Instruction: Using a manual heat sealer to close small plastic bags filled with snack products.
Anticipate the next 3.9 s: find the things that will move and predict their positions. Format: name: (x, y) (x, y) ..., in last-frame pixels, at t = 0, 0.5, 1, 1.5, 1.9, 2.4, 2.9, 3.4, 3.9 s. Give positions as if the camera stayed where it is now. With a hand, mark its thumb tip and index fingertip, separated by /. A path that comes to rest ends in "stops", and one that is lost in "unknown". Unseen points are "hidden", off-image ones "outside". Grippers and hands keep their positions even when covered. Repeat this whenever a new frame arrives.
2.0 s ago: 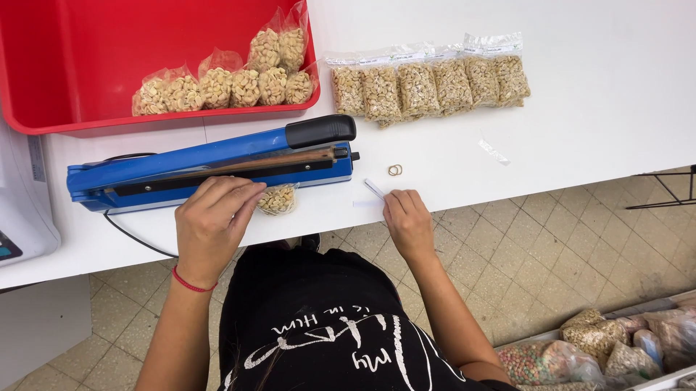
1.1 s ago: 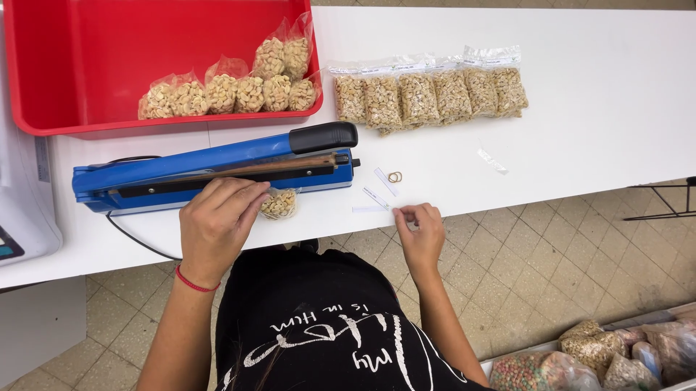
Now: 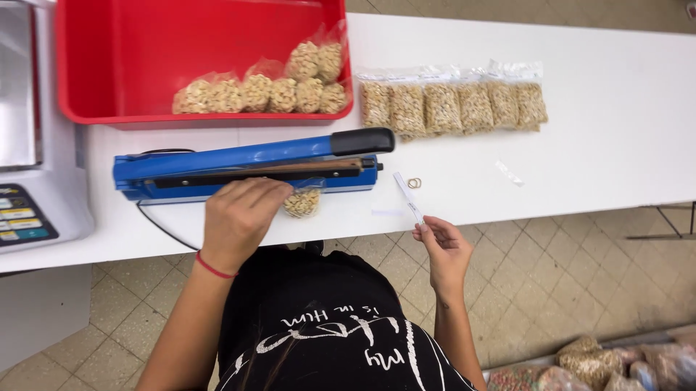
small clear bag of peanuts: (301, 200) (295, 207) (291, 209) (291, 209) (295, 208) (296, 206) (297, 207) (297, 209) (295, 212)
white paper label strip: (416, 215) (320, 190) (293, 192) (295, 191) (297, 190) (299, 189) (307, 189) (307, 192) (295, 196)
left hand: (283, 191)/(290, 191) (287, 194)/(289, 196) (288, 196)/(282, 199) (287, 197)/(285, 198) (290, 196)/(289, 196) stops
right hand: (421, 226)/(426, 218) (339, 188)/(330, 188) (306, 191)/(296, 193) (304, 192)/(294, 196) (313, 193)/(301, 192) (314, 190)/(306, 191) (326, 184)/(318, 182) (329, 190)/(317, 185) (302, 198)/(295, 198)

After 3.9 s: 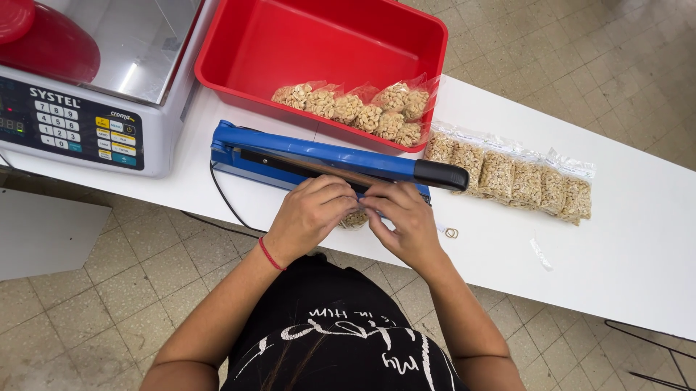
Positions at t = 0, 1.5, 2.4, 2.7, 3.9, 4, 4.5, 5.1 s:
white paper label strip: (360, 203) (372, 191) stops
left hand: (353, 206)/(354, 205) (375, 239)/(366, 215) stops
right hand: (366, 206)/(361, 204) (439, 151)/(424, 151) (421, 179)/(416, 189) (422, 179)/(416, 188) (393, 183)/(403, 166) (378, 185)/(393, 167) (343, 178)/(348, 162) (373, 181)/(377, 176)

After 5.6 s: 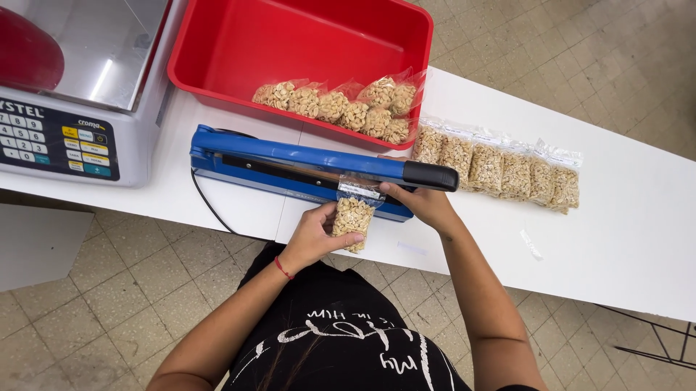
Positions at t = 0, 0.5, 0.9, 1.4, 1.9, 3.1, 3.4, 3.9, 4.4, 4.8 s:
small clear bag of peanuts: (353, 217) (360, 225) (393, 248) (488, 210) (506, 157) (490, 123) stops
small clear bag of peanuts: (273, 96) (273, 96) (273, 96) (273, 96) (273, 96) (273, 96) (273, 96) (311, 118) (324, 222) (328, 210)
white paper label strip: (359, 190) (371, 201) (411, 228) (503, 186) (514, 132) (491, 103) stops
left hand: (365, 239)/(355, 214) (366, 250)/(363, 210) (405, 273)/(404, 234) (525, 215)/(504, 208) (535, 181)/(525, 160) (278, 59)/(314, 64) (303, 86)/(300, 86) (284, 86)/(293, 79) (319, 198)/(321, 204) (313, 194)/(320, 196)
right hand: (374, 180)/(380, 166) (386, 197)/(386, 200) (447, 222)/(442, 242) (506, 233)/(515, 218) (535, 179)/(539, 169) (487, 178)/(484, 171) (455, 211)/(451, 208) (367, 243)/(378, 215) (344, 216)/(345, 210) (340, 208)/(343, 204)

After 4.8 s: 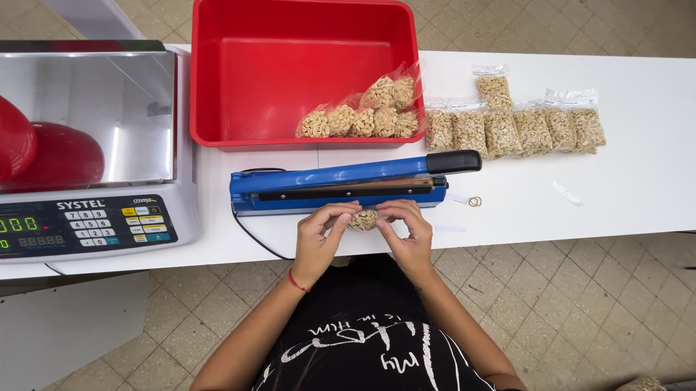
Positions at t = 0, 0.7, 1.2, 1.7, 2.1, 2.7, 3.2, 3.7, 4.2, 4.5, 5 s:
small clear bag of peanuts: (364, 219) (371, 225) (373, 229) (370, 242) (367, 246) (388, 219) stops
left hand: (350, 212)/(356, 211) (356, 217)/(361, 216) (368, 229)/(369, 218) (358, 231)/(363, 224) (351, 224)/(354, 217) (400, 230)/(396, 213) (396, 204)/(393, 209) (385, 213)/(382, 215) (390, 211)/(395, 210) (391, 214)/(392, 208) (395, 205)/(389, 212)
right hand: (376, 216)/(378, 211) (392, 216)/(389, 217) (381, 227)/(381, 225) (382, 242)/(383, 240) (384, 236)/(384, 238) (395, 190)/(399, 189) (396, 172)/(402, 173) (394, 208)/(360, 185) (406, 209)/(370, 166) (418, 188)/(399, 157) (441, 160)/(442, 161)

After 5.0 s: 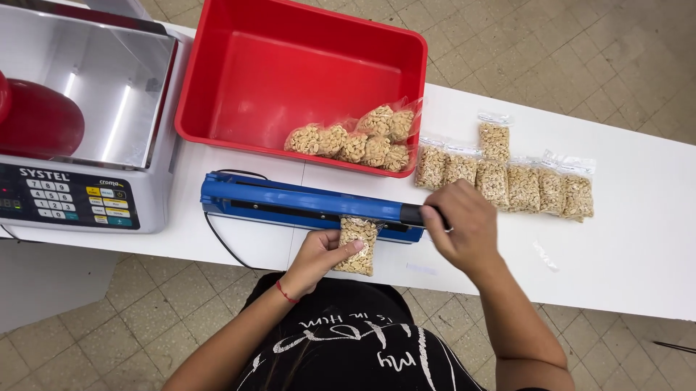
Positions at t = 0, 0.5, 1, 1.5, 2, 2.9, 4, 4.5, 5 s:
left hand: (368, 240)/(361, 245) (359, 244)/(357, 245) (354, 248)/(352, 248) (353, 247)/(352, 246) (361, 246)/(359, 243) (365, 244)/(361, 247) (364, 244)/(363, 245) (361, 246)/(360, 245) (361, 255)/(362, 253)
right hand: (420, 209)/(423, 208) (404, 206)/(407, 213) (406, 210)/(403, 214) (407, 211)/(406, 215) (418, 191)/(405, 187) (365, 208)/(353, 191) (372, 219)/(367, 197) (372, 223)/(376, 211) (376, 223)/(377, 220)

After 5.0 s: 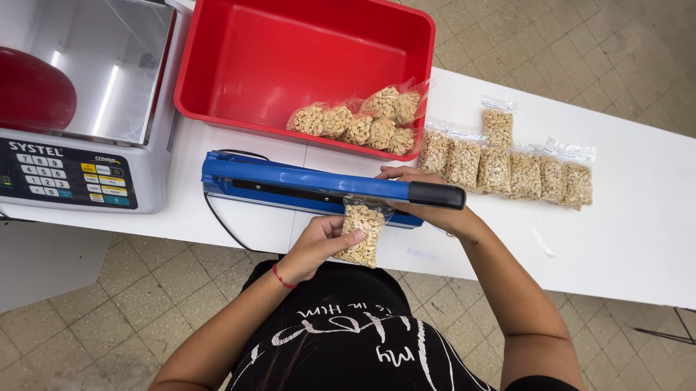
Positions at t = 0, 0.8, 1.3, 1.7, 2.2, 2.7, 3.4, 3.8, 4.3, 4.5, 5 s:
white paper label strip: (422, 254) (419, 260) (417, 263) (431, 254) (428, 259) (430, 251) (404, 236) (386, 225) (369, 220) stops
left hand: (369, 233)/(369, 231) (364, 232)/(368, 229) (374, 216)/(376, 213) (371, 235)/(371, 223) (434, 255)/(433, 248) (433, 246)/(430, 243) (363, 224)/(369, 211) (358, 222)/(361, 222) (359, 221)/(356, 222) (356, 223)/(354, 224) (354, 224)/(354, 223)
right hand: (384, 201)/(385, 198) (384, 234)/(383, 231) (433, 273)/(431, 262) (438, 265)/(441, 260) (431, 263)/(430, 260) (451, 251)/(450, 248) (424, 250)/(421, 242) (411, 232)/(403, 231) (382, 228)/(375, 228) (376, 224)/(368, 221) (371, 236)/(368, 229)

